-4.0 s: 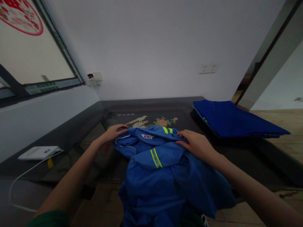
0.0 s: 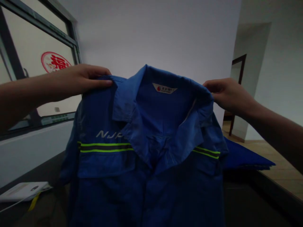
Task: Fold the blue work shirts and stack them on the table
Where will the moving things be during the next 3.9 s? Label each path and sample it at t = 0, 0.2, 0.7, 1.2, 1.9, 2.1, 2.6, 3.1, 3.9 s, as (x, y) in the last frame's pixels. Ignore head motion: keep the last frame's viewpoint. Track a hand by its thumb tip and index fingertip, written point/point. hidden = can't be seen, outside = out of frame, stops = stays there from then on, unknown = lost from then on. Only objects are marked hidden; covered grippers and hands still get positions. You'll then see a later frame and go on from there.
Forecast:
blue work shirt with reflective stripes: (149, 183) (149, 179) (155, 181) (159, 183) (157, 180) (156, 187) stops
left hand: (115, 84)/(114, 89) (92, 76)/(103, 81) unknown

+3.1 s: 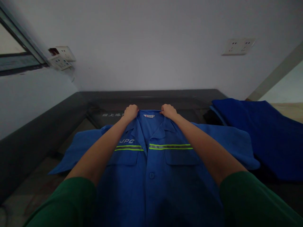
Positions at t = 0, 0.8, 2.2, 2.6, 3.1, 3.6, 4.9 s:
blue work shirt with reflective stripes: (152, 175) (152, 176) (152, 176) (152, 176) (152, 173) (151, 171) (150, 167)
left hand: (138, 111)/(138, 112) (144, 131)/(144, 130) (151, 137)/(150, 133) (153, 141)/(157, 134) (156, 138)/(159, 129) (129, 119)/(132, 116) (126, 114)/(125, 115)
right hand: (161, 113)/(162, 112) (166, 123)/(163, 123) (152, 141)/(152, 138) (163, 117)/(160, 116) (171, 116)/(172, 118) (170, 117)/(169, 116) (167, 117)/(166, 114)

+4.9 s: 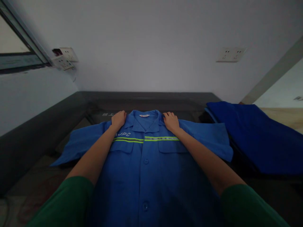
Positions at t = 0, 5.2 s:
blue work shirt with reflective stripes: (147, 164) (156, 180)
right hand: (164, 117)/(163, 113) (131, 105)/(128, 105)

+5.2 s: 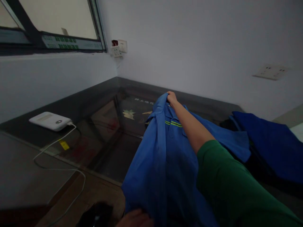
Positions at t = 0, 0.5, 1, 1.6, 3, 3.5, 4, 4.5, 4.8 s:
blue work shirt with reflective stripes: (173, 161) (171, 162) (176, 161) (184, 164) (174, 150) (175, 153) (173, 156) stops
right hand: (166, 96)/(163, 95) (174, 107)/(171, 106) (149, 120)/(144, 115) (198, 134)/(194, 131) (184, 134)/(179, 129) (173, 133)/(168, 127) (170, 131)/(169, 129) (170, 129)/(168, 127) (170, 132)/(169, 130)

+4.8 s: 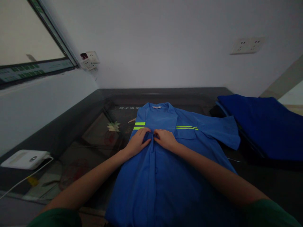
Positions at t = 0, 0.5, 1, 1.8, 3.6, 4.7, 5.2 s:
blue work shirt with reflective stripes: (163, 163) (164, 163) (166, 171) (170, 169) (166, 168) (166, 176) (167, 173)
left hand: (150, 139)/(152, 132) (153, 151)/(158, 138) (140, 155)/(146, 150) outside outside outside outside/(146, 225)
right hand: (155, 137)/(154, 135) (164, 138)/(159, 138) (156, 152)/(149, 151) (151, 135)/(152, 134) (152, 132)/(153, 130) (149, 132)/(151, 130) (152, 132)/(152, 130)

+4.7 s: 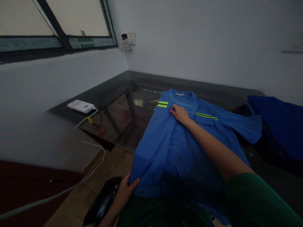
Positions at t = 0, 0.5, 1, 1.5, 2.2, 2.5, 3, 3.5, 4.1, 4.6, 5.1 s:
blue work shirt with reflective stripes: (180, 145) (181, 143) (181, 142) (181, 136) (181, 130) (181, 131) (179, 131) (180, 131) (180, 135) stops
left hand: (140, 178)/(136, 171) (161, 175)/(160, 167) (158, 182)/(167, 178) (165, 141)/(169, 129) (160, 140)/(163, 126) (160, 141)/(162, 127) (159, 143)/(162, 128) (163, 141)/(172, 129) (168, 141)/(175, 129) (174, 113)/(175, 110) (176, 108)/(178, 104)
right hand: (171, 111)/(172, 110) (173, 111)/(173, 110) (174, 113)/(172, 110) (161, 106)/(162, 101) (162, 93)/(163, 93) (163, 93)/(164, 94) (160, 92)/(162, 93) (159, 97)/(159, 94) (164, 110)/(162, 106) (183, 108)/(181, 102) (205, 118)/(206, 112)

